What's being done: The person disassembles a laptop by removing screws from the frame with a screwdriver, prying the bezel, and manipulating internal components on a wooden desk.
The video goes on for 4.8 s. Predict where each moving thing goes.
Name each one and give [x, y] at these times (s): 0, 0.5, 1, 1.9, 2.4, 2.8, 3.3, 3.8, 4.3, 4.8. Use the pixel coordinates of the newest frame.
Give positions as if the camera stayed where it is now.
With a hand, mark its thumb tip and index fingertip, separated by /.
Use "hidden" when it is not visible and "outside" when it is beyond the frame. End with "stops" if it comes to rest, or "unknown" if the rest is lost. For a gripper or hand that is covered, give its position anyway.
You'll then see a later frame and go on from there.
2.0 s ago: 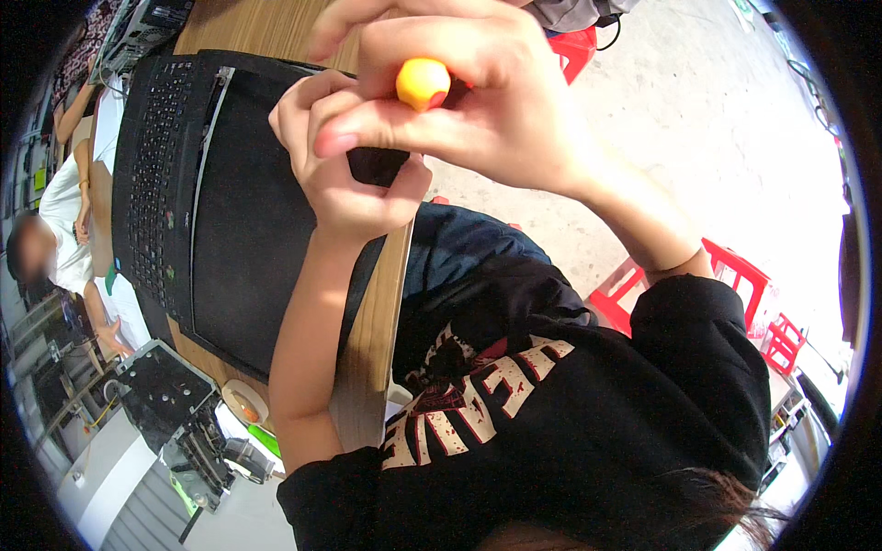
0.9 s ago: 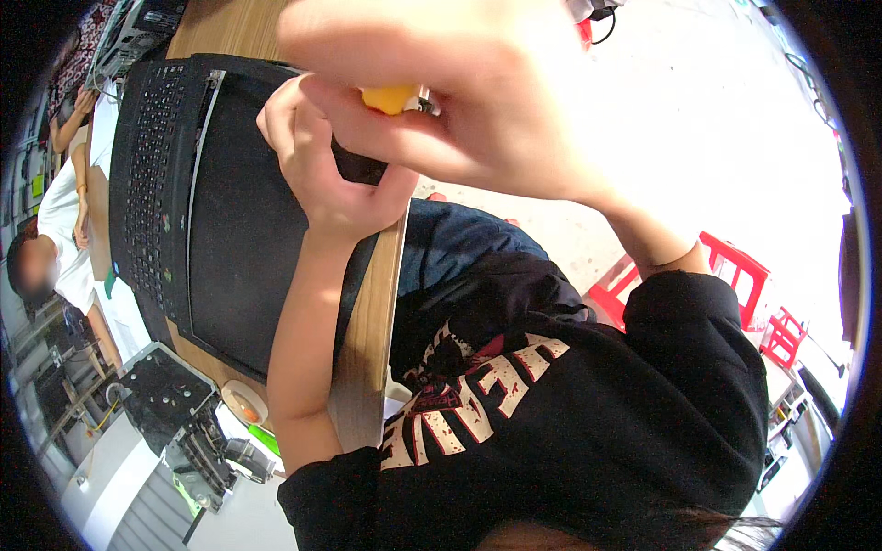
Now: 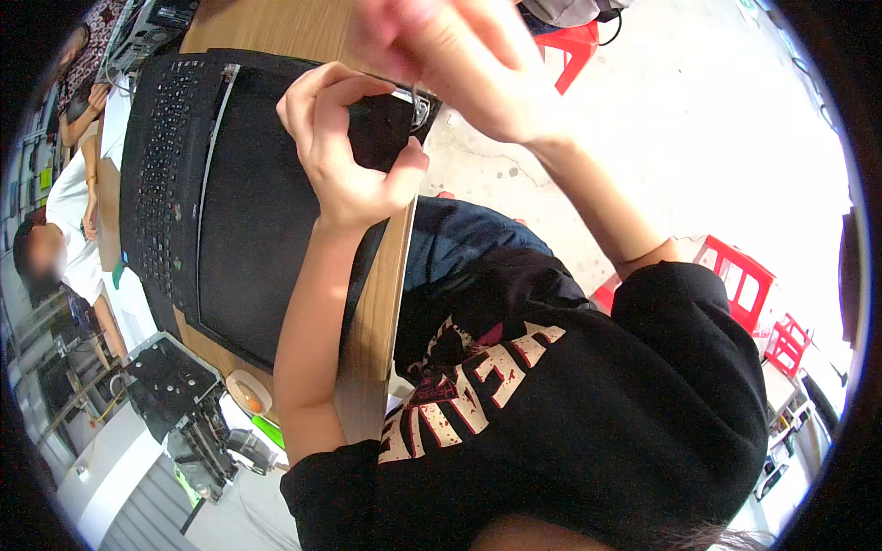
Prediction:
yellow and red screwdriver: [522, 60] [593, 60] [471, 106] [488, 150] [484, 142] [486, 168] [428, 222] [400, 300] [381, 285] [407, 304]
black laptop: [232, 196] [232, 196] [232, 196] [258, 249] [267, 247] [264, 261] [258, 288] [255, 296] [257, 294] [230, 295]
left hand: [410, 141]/[386, 94] [433, 146]/[416, 77] [435, 144]/[421, 79] [298, 399]/[275, 390] [312, 385]/[292, 366] [312, 389]/[297, 369] [315, 380]/[307, 361] [327, 360]/[355, 330] [320, 328]/[354, 300] [324, 445]/[330, 428]
right hand: [418, 5]/[375, 32] [581, 41]/[553, 40] [427, 94]/[441, 131] [435, 62]/[439, 96] [442, 66]/[448, 96] [438, 79]/[443, 126] [380, 188]/[412, 216] [361, 273]/[398, 302] [353, 269]/[385, 299] [369, 283]/[395, 289]

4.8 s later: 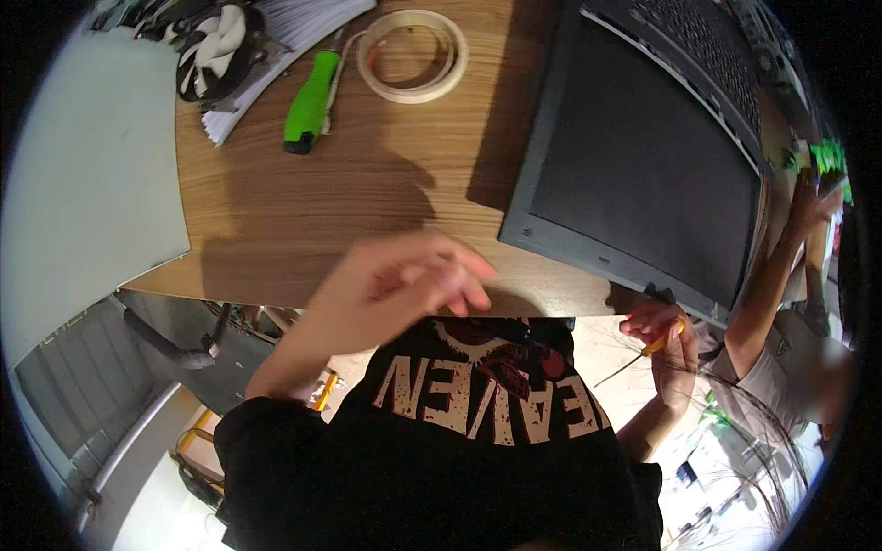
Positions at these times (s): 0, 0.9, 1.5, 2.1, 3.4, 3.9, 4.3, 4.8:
yellow and red screwdriver: [653, 346] [675, 327] [743, 323] [729, 317] [718, 311] [703, 293] [681, 297] [672, 291]
small black screw: hidden hidden [594, 245] [586, 261] [579, 254] [546, 229] [527, 230] [519, 232]
left hand: [464, 285]/[496, 283] [433, 54]/[432, 43] [581, 248]/[613, 222] [571, 256]/[585, 194] [566, 229]/[581, 187] [506, 209]/[500, 147] [508, 217]/[509, 156] [509, 222]/[512, 169]
right hand: [678, 325]/[652, 327] [725, 340]/[694, 317] [768, 335]/[787, 309] [739, 324]/[768, 299] [725, 317]/[756, 294] [697, 290]/[739, 269] [680, 287]/[726, 268] [667, 284]/[725, 260]

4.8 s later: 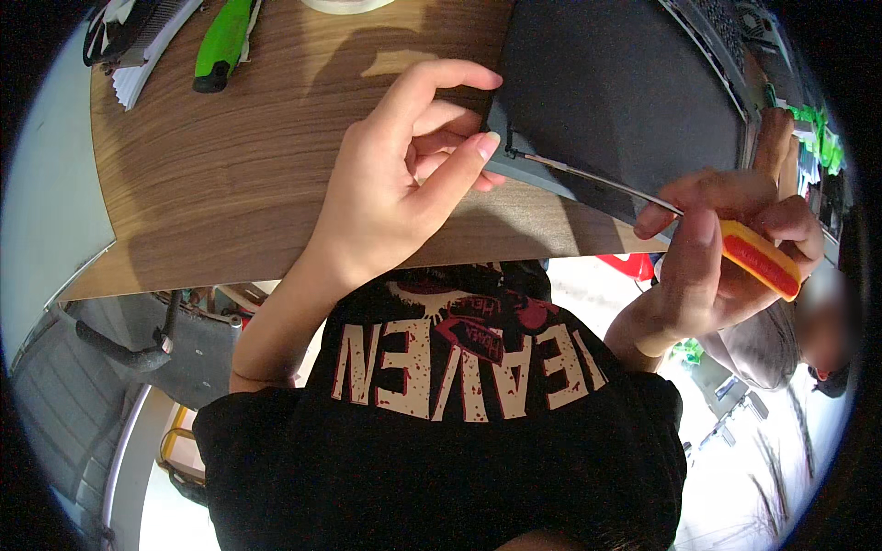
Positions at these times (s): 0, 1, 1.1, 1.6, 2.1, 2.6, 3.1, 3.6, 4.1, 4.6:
yellow and red screwdriver: [717, 231] [741, 191] [739, 171] [741, 176] [753, 195] [754, 255] [577, 55] [650, 111] [746, 179] [731, 229]
small black screw: [513, 152] hidden hidden [632, 246] [636, 236] [648, 239] [641, 234] [635, 229] [629, 225] [618, 212]
left hand: [489, 146]/[489, 82] [608, 177]/[613, 123] [593, 162]/[592, 117] [484, 127]/[514, 87] [484, 136]/[487, 59] [477, 136]/[488, 95] [541, 156]/[545, 134] [534, 147]/[546, 133] [480, 127]/[473, 56] [477, 129]/[472, 70]
right hand: [711, 222]/[774, 201] [701, 231]/[782, 169] [698, 227]/[767, 156] [746, 198]/[753, 107] [755, 247]/[764, 154] [720, 212]/[761, 223] [696, 233]/[769, 215] [670, 222]/[727, 114] [692, 195]/[756, 113] [703, 201]/[745, 154]

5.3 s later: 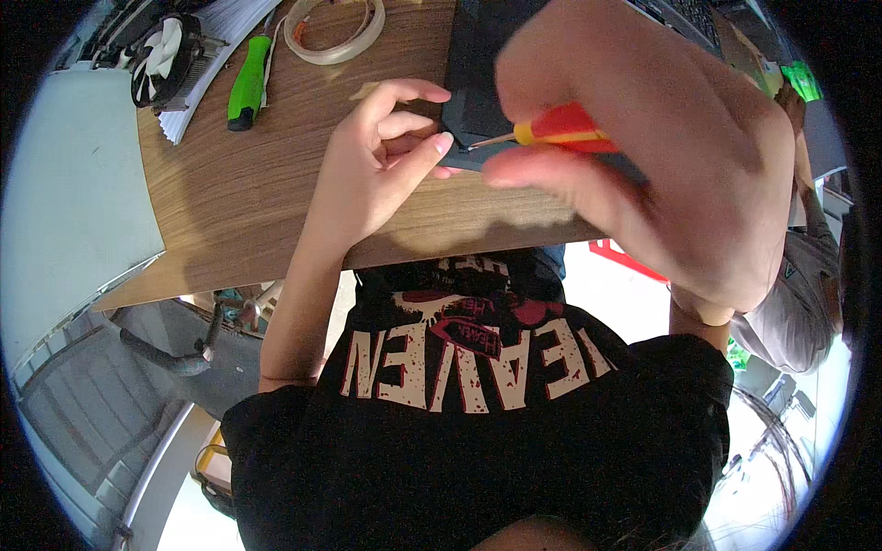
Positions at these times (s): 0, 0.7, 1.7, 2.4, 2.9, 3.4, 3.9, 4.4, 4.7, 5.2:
yellow and red screwdriver: [554, 129] [506, 119] [502, 126] [508, 177] [491, 131] [476, 127] [478, 181] [464, 132] [454, 102] [528, 126]
left hand: [444, 141]/[440, 99] [459, 150]/[458, 130] [452, 167]/[472, 141] [441, 167]/[452, 137] [455, 155]/[463, 138] [443, 158]/[459, 140] [441, 177]/[453, 163] [448, 153]/[463, 136] [440, 147]/[453, 138] [475, 156]/[480, 137]
right hand: [553, 149]/[576, 95] [503, 149]/[507, 97] [534, 169]/[543, 126] [513, 175]/[517, 134] [549, 186]/[549, 150] [502, 159]/[487, 133] [517, 181]/[484, 148] [565, 224]/[508, 205] [513, 211]/[484, 156] [480, 152]/[504, 117]

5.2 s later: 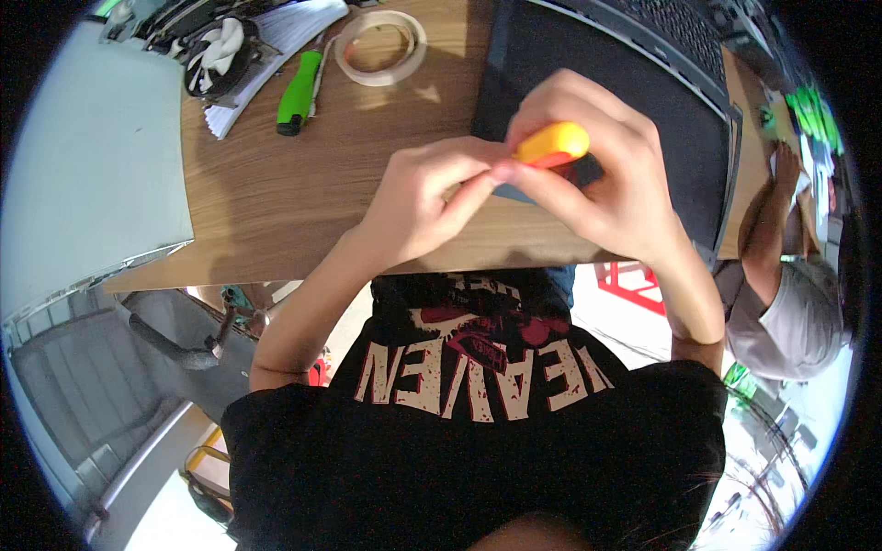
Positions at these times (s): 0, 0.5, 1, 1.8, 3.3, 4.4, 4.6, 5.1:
yellow and red screwdriver: [546, 149] [670, 165] [742, 247] [746, 257] [737, 277] [732, 278] [750, 299] [756, 362]
small black screw: hidden hidden hidden [615, 225] [623, 218] [625, 224] [652, 237] [723, 293]
left hand: [499, 177]/[504, 160] [378, 34]/[373, 27] [391, 29]/[386, 26] [613, 209]/[594, 220] [619, 203]/[618, 215] [616, 211]/[617, 222] [624, 211]/[625, 219] [678, 292]/[708, 274]
right hand: [507, 169]/[527, 141] [623, 157]/[645, 142] [776, 263]/[756, 230] [787, 280]/[758, 236] [761, 282]/[749, 259] [762, 289]/[748, 264] [777, 312]/[764, 283] [772, 376]/[767, 358]

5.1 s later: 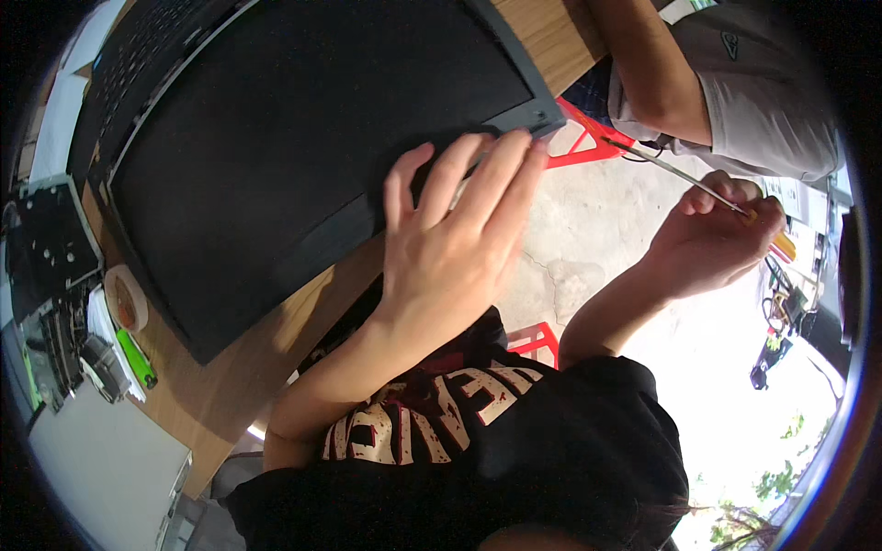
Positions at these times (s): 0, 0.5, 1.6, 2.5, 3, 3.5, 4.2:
yellow and red screwdriver: [737, 211] [703, 180] [680, 144] [669, 122] [660, 117] [647, 121] [662, 115]
small black screw: [605, 139] [552, 123] [530, 119] [523, 117] [537, 121] hidden hidden
left hand: [509, 219]/[532, 157] [484, 193]/[505, 152] [485, 196]/[518, 147] [484, 197]/[517, 146] [487, 195]/[518, 143] [503, 193]/[509, 151] [510, 195]/[525, 125]
right hand: [779, 219]/[755, 194] [707, 166]/[709, 138] [673, 121]/[662, 108] [645, 96]/[654, 76] [604, 80]/[693, 61] [592, 87]/[723, 61] [661, 98]/[680, 73]

